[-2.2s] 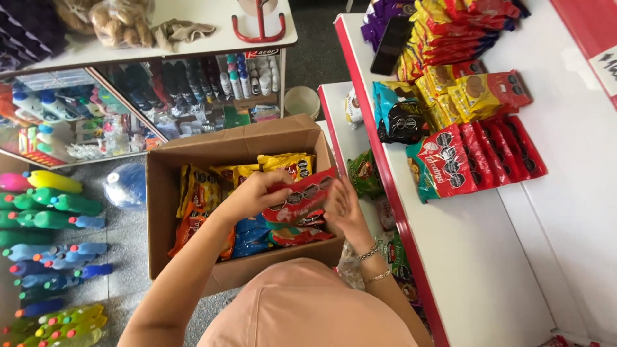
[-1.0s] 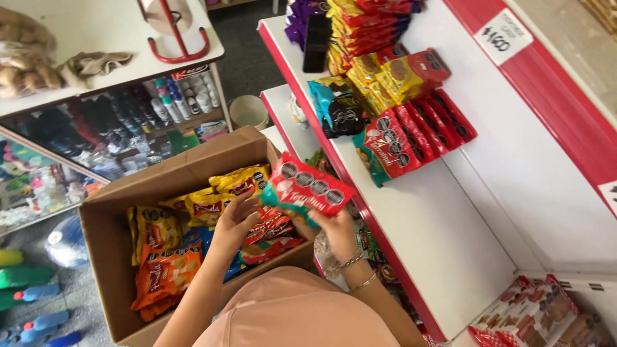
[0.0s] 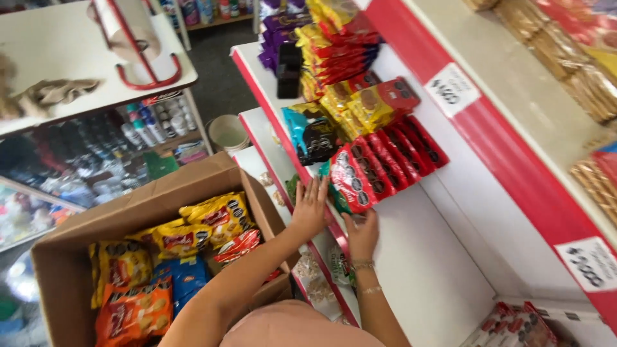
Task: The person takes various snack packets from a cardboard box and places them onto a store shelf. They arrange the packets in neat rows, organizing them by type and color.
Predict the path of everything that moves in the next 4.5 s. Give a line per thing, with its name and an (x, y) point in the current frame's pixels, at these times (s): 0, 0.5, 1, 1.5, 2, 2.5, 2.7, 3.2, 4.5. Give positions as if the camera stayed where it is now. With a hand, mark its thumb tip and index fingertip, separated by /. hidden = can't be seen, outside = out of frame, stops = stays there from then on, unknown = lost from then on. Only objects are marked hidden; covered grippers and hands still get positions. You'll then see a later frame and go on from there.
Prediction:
left hand: (332, 225)/(325, 176) (214, 326)/(224, 315) (83, 319)/(66, 301) (73, 314)/outside (65, 323)/(25, 305) (63, 324)/(29, 308) (62, 326)/(15, 312) (55, 326)/(29, 314) (44, 322)/(26, 314)
right hand: (339, 214)/(361, 207) (262, 274)/(261, 270) (244, 256)/(245, 249) (261, 237)/(277, 218) (253, 247)/(262, 225) (261, 243)/(279, 230) (266, 242)/(281, 231) (260, 246)/(282, 222) (256, 249)/(276, 226)

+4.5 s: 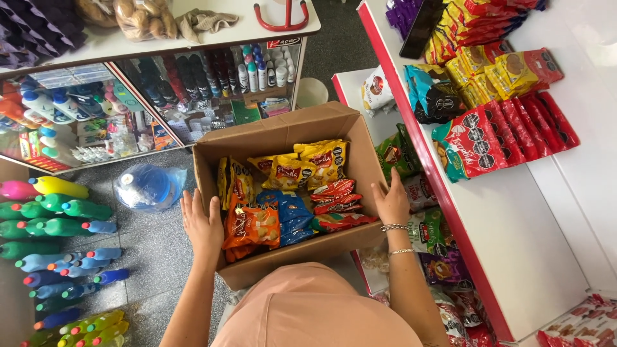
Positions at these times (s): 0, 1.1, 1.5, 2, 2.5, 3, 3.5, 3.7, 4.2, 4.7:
left hand: (215, 197)/(196, 190) (218, 198)/(196, 189) (219, 199)/(192, 188) (219, 201)/(178, 189) (218, 204)/(200, 194) (218, 202)/(181, 192) (216, 202)/(171, 196) (216, 200)/(202, 195) (212, 198)/(182, 192) (207, 195)/(166, 195)
right hand: (373, 185)/(393, 168) (375, 184)/(399, 166) (375, 183)/(388, 177) (375, 183)/(388, 177) (376, 184)/(401, 166) (378, 180)/(407, 164) (374, 183)/(387, 179) (376, 183)/(400, 166) (376, 181)/(406, 164) (374, 183)/(387, 181)

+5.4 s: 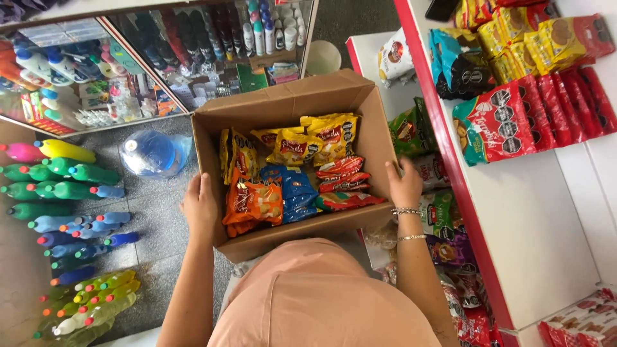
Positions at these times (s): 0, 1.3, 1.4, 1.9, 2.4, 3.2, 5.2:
yellow Pamela packet: (242, 155) (304, 199) (309, 220) (383, 215) outside outside outside
yellow Pamela packet: (227, 156) hidden hidden (362, 247) (329, 228) (333, 209) (590, 166)
left hand: (205, 173)/(202, 172) (288, 195)/(280, 193) (292, 211)/(284, 210) (340, 239)/(340, 237) (311, 242)/(319, 242) (328, 214)/(341, 206) (233, 171)/(226, 163)
right hand: (385, 163)/(399, 160) (324, 188)/(330, 177) (329, 207)/(336, 197) (420, 251)/(395, 244) (611, 224)/(611, 226) outside (569, 212)/(589, 219)

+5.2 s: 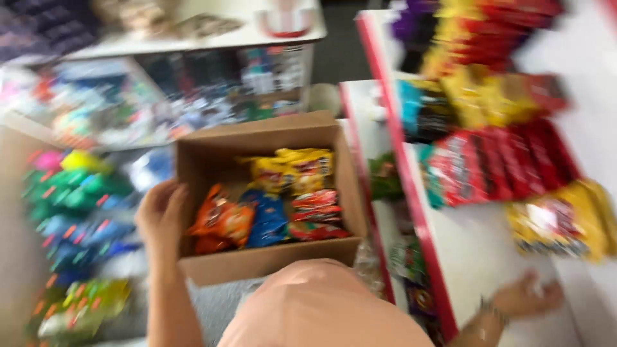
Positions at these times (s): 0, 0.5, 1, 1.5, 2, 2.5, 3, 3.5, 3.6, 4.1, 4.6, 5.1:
orange Pamela packet: (224, 219) (236, 220) (205, 180) (216, 178) (236, 194) (216, 179) (216, 179) (216, 179) (216, 179) (235, 171) (346, 247) (514, 250)
yellow Pamela packet: (270, 174) (270, 174) (270, 174) (270, 174) (270, 174) (277, 180) (316, 191) (280, 179) (270, 176) stops
left hand: (184, 192)/(179, 184) (212, 200)/(212, 199) (196, 176)/(195, 175) (202, 162)/(202, 164) (238, 162)/(240, 153) (267, 175)/(266, 166) (302, 181)/(297, 180) (274, 172)/(270, 166) (254, 168)/(244, 156) (241, 176)/(231, 184) (335, 227)/(340, 219) (315, 224)/(324, 213)
right hand: (531, 269)/(551, 280) (480, 247)/(493, 243) (430, 247)/(436, 239) (415, 283)/(418, 274) (421, 303)/(423, 295) (438, 306)/(440, 300) (399, 260)/(404, 252) (406, 253)/(406, 244) (406, 252)/(406, 243) (377, 248)/(379, 236) (380, 248)/(369, 242) (533, 277)/(521, 273)

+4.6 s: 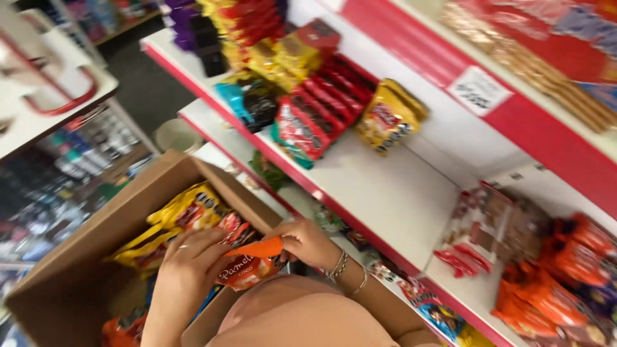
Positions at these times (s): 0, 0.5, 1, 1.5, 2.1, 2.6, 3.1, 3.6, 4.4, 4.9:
orange Pamela packet: (251, 263) (372, 161) (375, 141) (375, 143) (373, 137) (376, 123) stops
pair of orange Pamela packets: (123, 330) (123, 330) (123, 330) (123, 330) (123, 330) (123, 330) (138, 335) (125, 328) (274, 216) (372, 173)
left hand: (224, 258)/(223, 248) (213, 266)/(216, 249) (170, 283)/(171, 272) (89, 332)/(96, 323) (96, 333)/(106, 323) (102, 328)/(93, 322) (126, 338)/(124, 344) (104, 342)/(113, 343) (256, 209)/(256, 209) (381, 153)/(376, 156)
right hand: (278, 239)/(266, 242) (391, 171)/(385, 174) (389, 160)/(390, 158) (394, 162)/(393, 157) (393, 152)/(390, 148) (393, 158)/(398, 156) (385, 178)/(387, 171) (377, 179)/(373, 174) (284, 243)/(302, 187) (351, 188)/(381, 173)

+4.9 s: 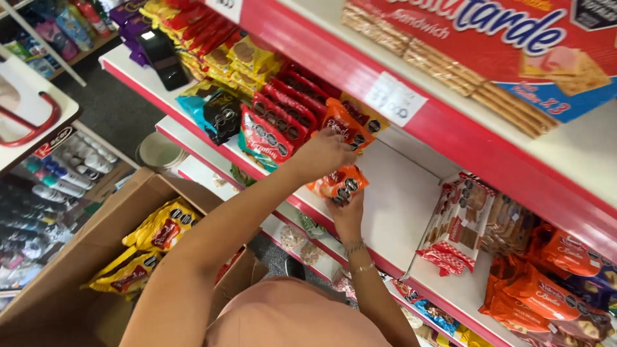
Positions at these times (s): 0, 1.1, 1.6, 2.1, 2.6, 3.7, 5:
pair of orange Pamela packets: (337, 181) (327, 153) (326, 155) (327, 150) (324, 155) stops
yellow Pamela packet: (128, 276) (128, 276) (128, 276) (128, 276) (128, 276) (226, 312) (259, 287)
yellow Pamela packet: (116, 264) (116, 264) (116, 264) (116, 264) (116, 264) (232, 260) (399, 146)
left hand: (346, 159)/(341, 163) (318, 201)/(322, 189) (297, 237)/(301, 229) (178, 308)/(186, 297) (98, 314)/(89, 303) (171, 325)/(177, 322) (243, 316)/(246, 304)
right hand: (321, 196)/(353, 177) (351, 170)/(346, 169) (332, 199)/(347, 188) (324, 184)/(336, 176) (328, 212)/(343, 206) (234, 298)/(225, 264) (423, 149)/(430, 147)

